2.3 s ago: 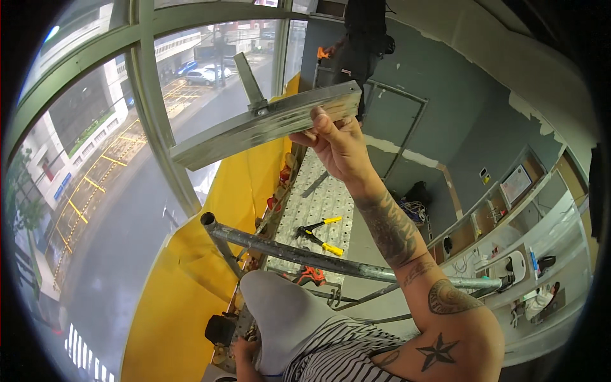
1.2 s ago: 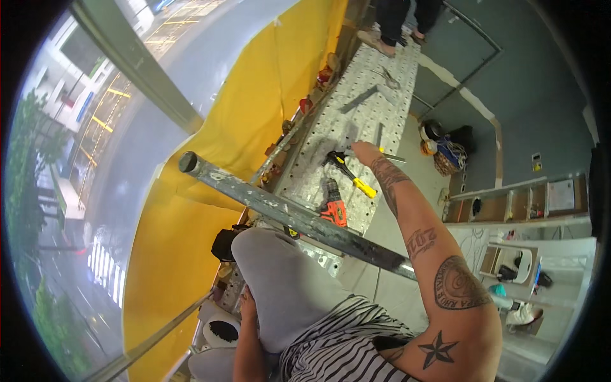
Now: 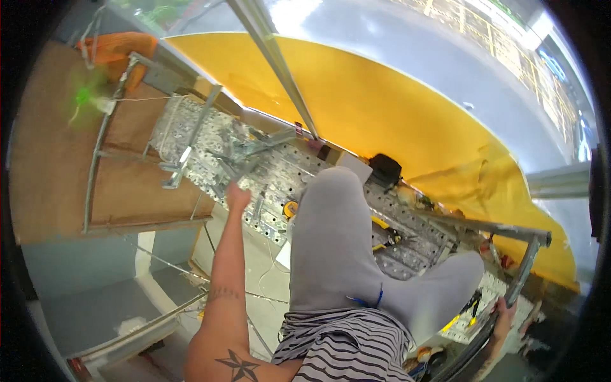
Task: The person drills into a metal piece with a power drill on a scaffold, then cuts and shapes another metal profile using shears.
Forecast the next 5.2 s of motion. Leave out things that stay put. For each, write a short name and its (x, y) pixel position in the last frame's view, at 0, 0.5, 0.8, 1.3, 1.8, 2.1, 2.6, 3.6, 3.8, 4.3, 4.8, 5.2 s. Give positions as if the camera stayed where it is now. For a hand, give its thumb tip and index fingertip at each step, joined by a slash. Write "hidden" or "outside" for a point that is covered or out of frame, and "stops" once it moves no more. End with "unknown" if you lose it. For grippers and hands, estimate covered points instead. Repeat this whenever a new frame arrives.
orange and black cordless drill: (436, 288) (436, 288) (436, 288) (436, 288) (433, 296) (436, 300) (456, 310) (400, 154) (385, 198) (388, 232) stops
F-shaped galvanized metal profile: (244, 170) (230, 179) (277, 101) (432, 248) (418, 260) (418, 260) (421, 258) (427, 252) (426, 245) (418, 246) stops
left hand: (248, 187)/(236, 178) (222, 197)/(216, 191) (266, 129)/(266, 118) (426, 254)/(430, 255) (383, 228)/(395, 223) (375, 223)/(384, 212) (455, 285)/(486, 286) (425, 177)/(423, 173) (406, 219)/(414, 204) (407, 246)/(426, 228) stops
right hand: (503, 295)/(509, 291) (501, 305)/(509, 304) (515, 284)/(528, 280) (480, 301)/(469, 289) (434, 300)/(446, 289) (436, 304)/(447, 295) (450, 294)/(453, 292) (418, 254)/(427, 245) (421, 251)/(424, 244) (413, 250)/(420, 251) stops

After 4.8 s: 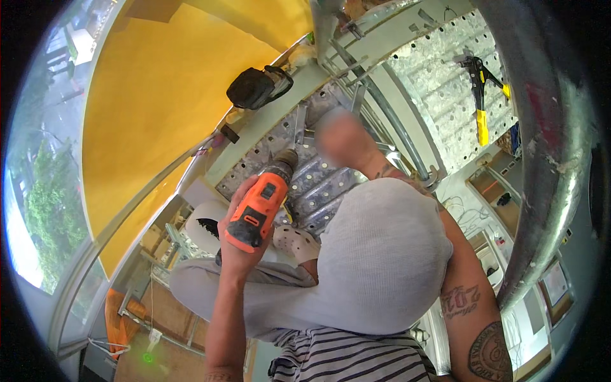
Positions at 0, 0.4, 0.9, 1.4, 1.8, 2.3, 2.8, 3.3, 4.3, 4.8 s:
orange and black cordless drill: (260, 205) (260, 205) (254, 199) (272, 199) (277, 195) (279, 197) (197, 200) (197, 204) (245, 179) (246, 173)
F-shaped galvanized metal profile: (319, 133) (321, 134) (318, 134) (323, 135) (322, 136) (327, 131) (341, 106) (347, 110) (337, 115) (334, 119)
left hand: (271, 217)/(255, 176) (268, 219)/(254, 174) (267, 213)/(256, 170) (283, 206)/(268, 167) (288, 204)/(274, 163) (295, 198)/(276, 155) (215, 215)/(196, 154) (206, 220)/(195, 167) (261, 192)/(265, 152) (256, 186)/(263, 144)
right hand: (325, 148)/(330, 140) (325, 147)/(331, 140) (326, 148)/(331, 140) (324, 150)/(330, 143) (326, 148)/(330, 141) (327, 143)/(332, 134) (339, 144)/(351, 127) (363, 131)/(366, 102) (309, 155)/(336, 110) (309, 155)/(334, 111)

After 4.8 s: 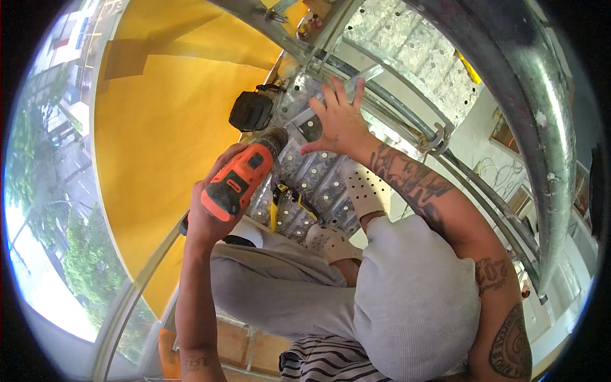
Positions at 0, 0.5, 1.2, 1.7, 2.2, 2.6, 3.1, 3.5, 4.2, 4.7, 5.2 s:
orange and black cordless drill: (240, 178) (241, 175) (246, 168) (254, 164) (251, 152) (266, 160) (270, 161) (118, 248) (259, 284) (256, 272) (260, 282)
F-shaped galvanized metal profile: (319, 109) (318, 109) (317, 108) (321, 108) (324, 103) (322, 104) (322, 101) (321, 112) (215, 126) (102, 158) (112, 191)
left hand: (251, 187)/(245, 146) (248, 187)/(249, 146) (261, 174)/(257, 133) (269, 172)/(263, 129) (259, 167)/(255, 130) (273, 169)/(265, 133) (276, 172)/(264, 132) (149, 260)/(130, 232) (266, 279)/(243, 276) (271, 270)/(247, 265) (253, 275)/(247, 268)
right hand: (305, 150)/(316, 101) (306, 148)/(314, 102) (304, 150)/(315, 102) (305, 150)/(315, 101) (305, 147)/(316, 96) (306, 150)/(316, 96) (308, 147)/(316, 94) (330, 130)/(325, 96) (221, 103)/(202, 99) (100, 133)/(86, 129) (104, 189)/(99, 169)

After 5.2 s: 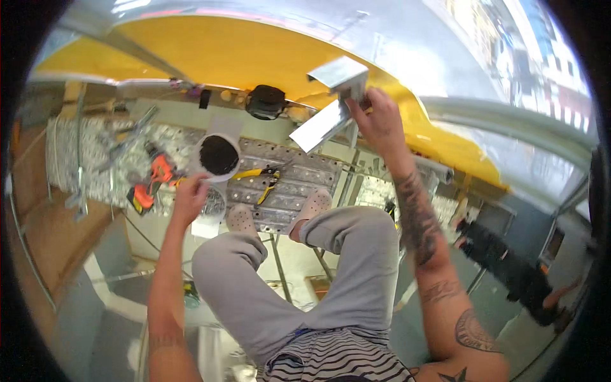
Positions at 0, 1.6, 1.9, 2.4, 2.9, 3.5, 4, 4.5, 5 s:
yellow and black metal shears: (268, 176) outside outside hidden hidden hidden hidden hidden hidden
F-shaped galvanized metal profile: (336, 100) outside outside outside outside outside outside outside outside
left hand: (202, 186)/(203, 177) outside outside outside unknown
right hand: (346, 102)/(359, 103) outside outside outside outside outside outside outside outside

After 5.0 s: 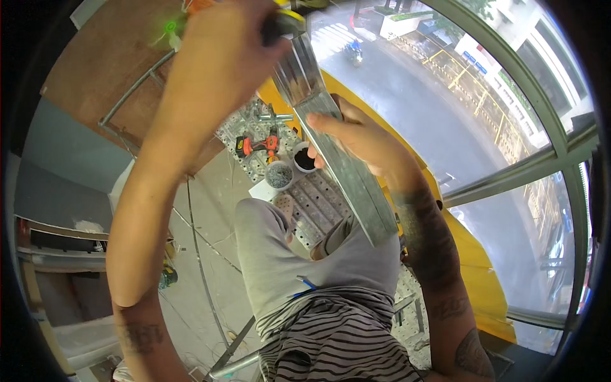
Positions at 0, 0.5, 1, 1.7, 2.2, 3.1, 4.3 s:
yellow and black metal shears: (291, 17) (238, 270) (251, 278) (202, 175) (210, 158) (205, 157) (242, 215)
F-shaped galvanized metal profile: (331, 143) (369, 139) (350, 133) (342, 140) (356, 141) (359, 116) (365, 199)
left hand: (284, 38)/(263, 8) (240, 272)/(238, 269) (261, 283)/(261, 283) (191, 212)/(190, 155) (181, 204)/(196, 140) (158, 225)/(176, 166) (218, 242)/(236, 194)
right hand: (311, 109)/(311, 102) (369, 120)/(364, 78) (350, 127)/(338, 68) (350, 142)/(308, 64) (358, 139)/(304, 68) (341, 104)/(315, 43) (360, 236)/(327, 162)

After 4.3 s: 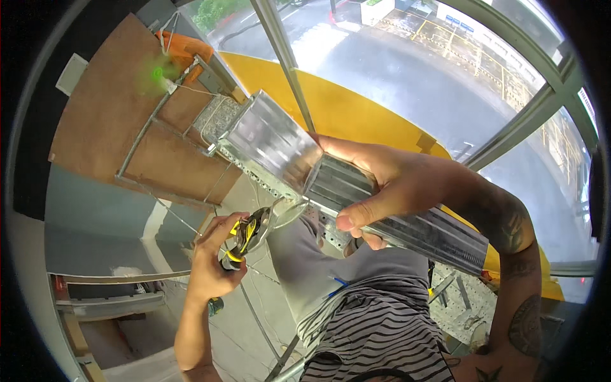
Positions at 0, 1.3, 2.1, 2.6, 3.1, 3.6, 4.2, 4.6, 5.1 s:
yellow and black metal shears: (253, 230) (286, 233) (278, 248) (270, 246) (267, 220) (264, 221) (265, 216) (271, 215) (274, 214)
F-shaped galvanized metal profile: (348, 191) (348, 193) (354, 211) (362, 217) (355, 202) (360, 201) (367, 193) (366, 190) (361, 190)
left hand: (238, 259)/(243, 213) (280, 263)/(280, 239) (270, 276)/(277, 233) (253, 272)/(267, 230) (250, 256)/(253, 216) (240, 253)/(248, 208) (235, 253)/(245, 205) (247, 249)/(252, 208) (257, 241)/(255, 221)
right hand: (347, 227)/(309, 166) (336, 205)/(319, 139) (356, 233)/(319, 186) (358, 235)/(334, 193) (338, 203)/(336, 151) (350, 208)/(341, 170) (353, 202)/(348, 144) (351, 201)/(350, 134) (347, 200)/(349, 134)

